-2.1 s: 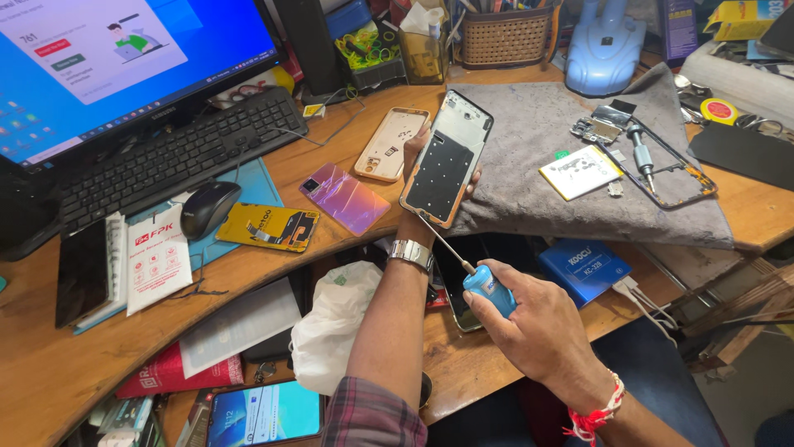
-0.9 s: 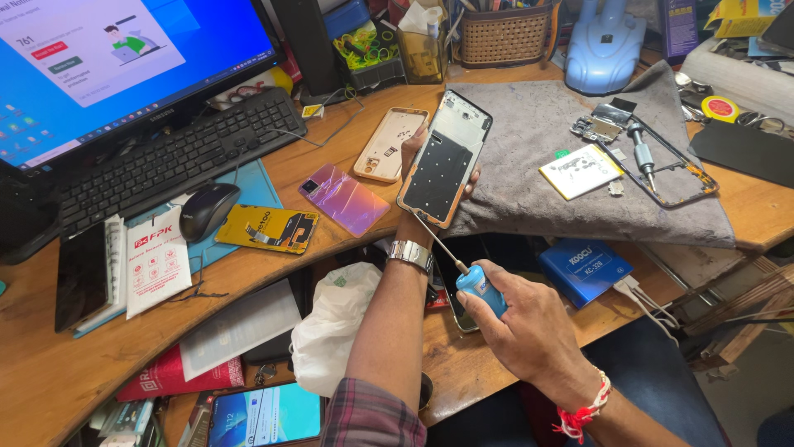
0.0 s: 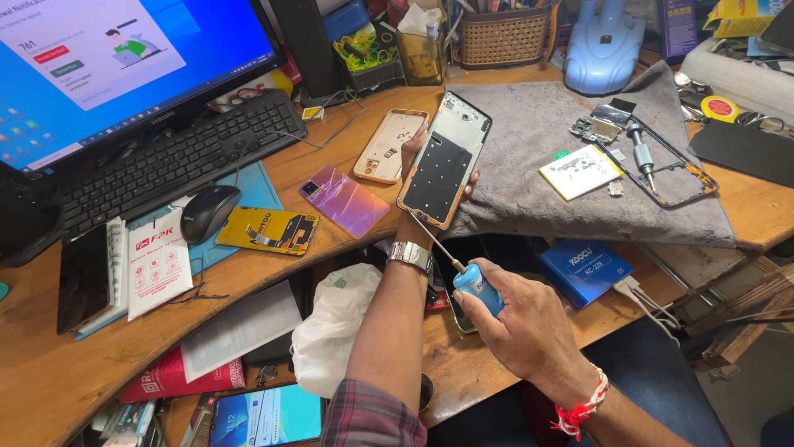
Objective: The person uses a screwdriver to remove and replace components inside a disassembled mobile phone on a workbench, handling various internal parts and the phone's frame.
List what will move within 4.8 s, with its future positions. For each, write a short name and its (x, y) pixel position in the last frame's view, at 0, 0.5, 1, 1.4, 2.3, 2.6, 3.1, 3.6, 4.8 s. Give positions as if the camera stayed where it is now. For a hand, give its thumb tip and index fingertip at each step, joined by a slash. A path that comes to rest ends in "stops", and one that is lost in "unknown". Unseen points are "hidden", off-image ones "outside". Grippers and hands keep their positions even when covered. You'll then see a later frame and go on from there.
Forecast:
silver and black phone chassis: (444, 160) (446, 160) (447, 160) (447, 160) (446, 159) (451, 143) (462, 145) stops
blue electric screwdriver tool: (480, 292) (480, 291) (478, 288) (477, 288) (478, 292) (510, 285) (526, 288) (529, 299) (528, 301)
left hand: (416, 133)/(466, 138) (417, 131)/(468, 139) (418, 131)/(468, 140) (417, 133)/(466, 140) (409, 135)/(463, 139) (414, 129)/(464, 128) (388, 159)/(473, 125) (383, 165)/(473, 126) (384, 165)/(478, 126)
right hand: (461, 296)/(469, 266) (460, 294)/(469, 265) (458, 294)/(466, 265) (457, 293)/(463, 265) (457, 295)/(461, 277) (489, 284)/(495, 280) (506, 281)/(514, 287) (506, 288)/(517, 304) (505, 289)/(512, 301)

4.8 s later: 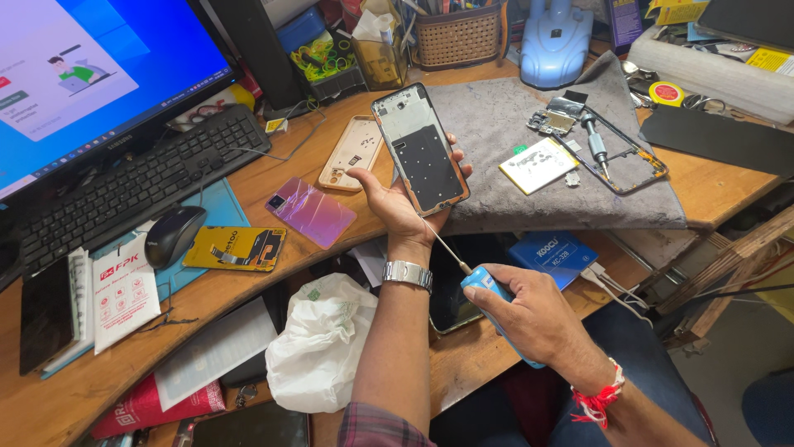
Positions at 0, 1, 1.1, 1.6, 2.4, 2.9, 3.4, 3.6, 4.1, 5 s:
silver and black phone chassis: (421, 149) (424, 146) (425, 145) (429, 143) (436, 147) (443, 147) (445, 149) (429, 151) (421, 160) (419, 158)
blue electric screwdriver tool: (493, 298) (489, 290) (489, 288) (489, 280) (490, 251) (491, 233) (489, 203) (509, 251) (511, 310) (494, 303)
left hand: (342, 174)/(432, 129) (341, 174)/(438, 130) (341, 173)/(439, 130) (346, 168)/(444, 133) (359, 154)/(460, 143) (369, 147)/(462, 146) (377, 144)/(454, 140) (379, 145)/(449, 124) (351, 163)/(435, 124) (341, 170)/(432, 122)
right hand: (469, 289)/(478, 300) (465, 279)/(473, 287) (465, 277)/(472, 285) (463, 264)/(467, 268) (464, 227)/(466, 235) (463, 202)/(470, 221) (465, 167)/(467, 192) (487, 224)/(482, 230) (486, 290)/(483, 293) (470, 291)/(472, 295)

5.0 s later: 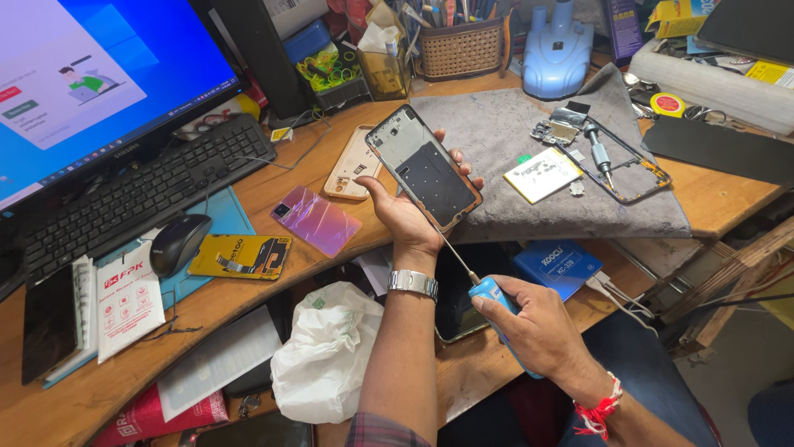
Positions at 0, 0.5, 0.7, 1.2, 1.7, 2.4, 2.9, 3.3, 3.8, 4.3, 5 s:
blue electric screwdriver tool: (499, 310) (493, 305) (491, 305) (491, 304) (488, 303) (484, 300) (482, 294) (480, 290) (477, 284) (473, 281) (472, 280)
right hand: (475, 298)/(477, 303) (470, 293)/(470, 296) (468, 293)/(469, 296) (469, 293)/(470, 294) (465, 291)/(468, 293) (463, 289)/(465, 289) (461, 286)/(463, 279) (458, 283)/(461, 279) (454, 277)/(459, 273) (452, 275)/(455, 266) (450, 273)/(454, 264)

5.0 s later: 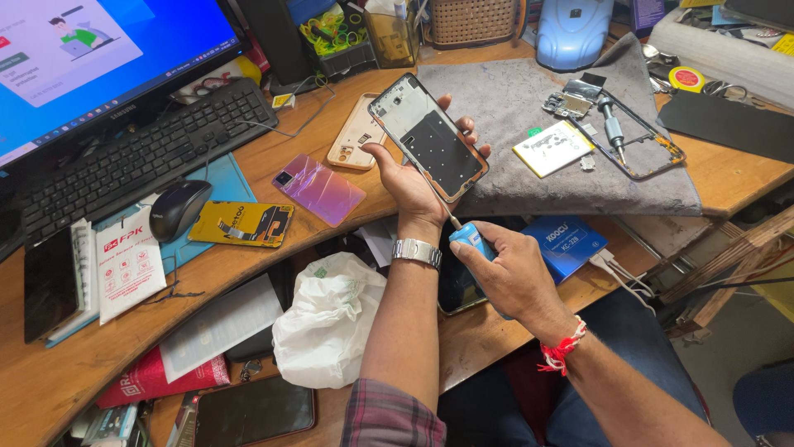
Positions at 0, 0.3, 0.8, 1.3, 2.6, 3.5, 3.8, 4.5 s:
blue electric screwdriver tool: (476, 252) (476, 252) (474, 250) (472, 244) (466, 239) (464, 235) stops
right hand: (455, 244)/(458, 236) (455, 243)/(458, 238) (454, 242)/(457, 237) (451, 238)/(454, 235) (445, 235)/(450, 225) (443, 231)/(448, 221) (442, 229)/(447, 214) (438, 229)/(448, 211)

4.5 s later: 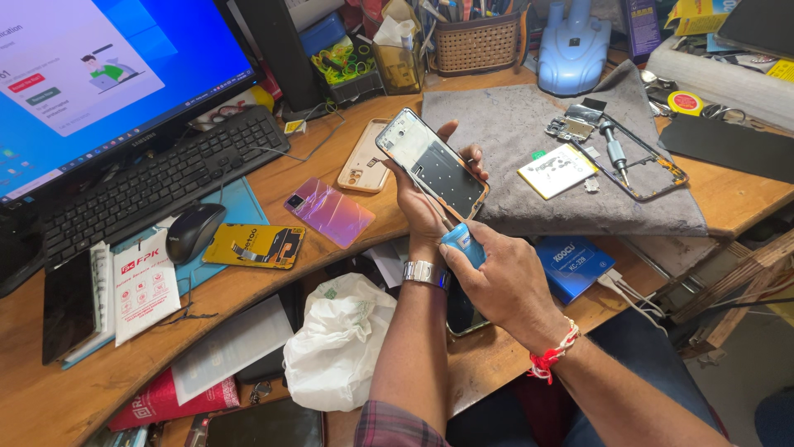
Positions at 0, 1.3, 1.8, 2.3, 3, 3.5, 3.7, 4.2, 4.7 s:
silver and black phone chassis: (433, 166) (432, 173) (433, 174) (434, 174) (442, 208) (459, 236) (465, 234) (390, 206) (462, 228)
blue electric screwdriver tool: (465, 251) (460, 250) (457, 248) (456, 246) (517, 256) (525, 270) (532, 280) (564, 315) (560, 266)
left hand: (376, 159)/(453, 125) (388, 154)/(460, 133) (389, 157)/(460, 133) (393, 155)/(462, 133) (441, 151)/(472, 154) (466, 158)/(472, 157) (465, 159)/(468, 161) (382, 134)/(388, 155) (431, 169)/(449, 172)
right hand: (445, 247)/(455, 230) (440, 250)/(452, 226) (438, 248)/(449, 227) (436, 246)/(446, 229) (508, 215)/(488, 223) (512, 232)/(496, 245) (519, 242)/(504, 256) (558, 274)/(531, 272) (544, 238)/(544, 222)

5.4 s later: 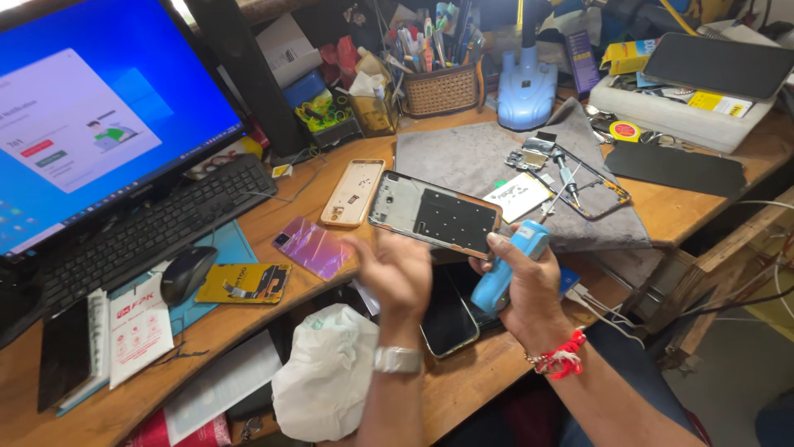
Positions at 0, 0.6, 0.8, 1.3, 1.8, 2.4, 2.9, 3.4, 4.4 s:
silver and black phone chassis: (435, 215) (428, 198) stops
blue electric screwdriver tool: (509, 267) (518, 324) (507, 324) (505, 330) (504, 341) (501, 340) (501, 339) (499, 336) (490, 322)
left hand: (333, 234)/(383, 183) (358, 174)/(430, 158) (356, 178)/(430, 159) (352, 184)/(429, 158) stops
right hand: (493, 240)/(509, 231) (501, 290)/(485, 301) (489, 286)/(478, 305) (484, 293)/(478, 316) (482, 302)/(474, 326) (481, 301)/(472, 324) (479, 299)/(474, 323) (477, 298)/(472, 322) (468, 284)/(462, 309)

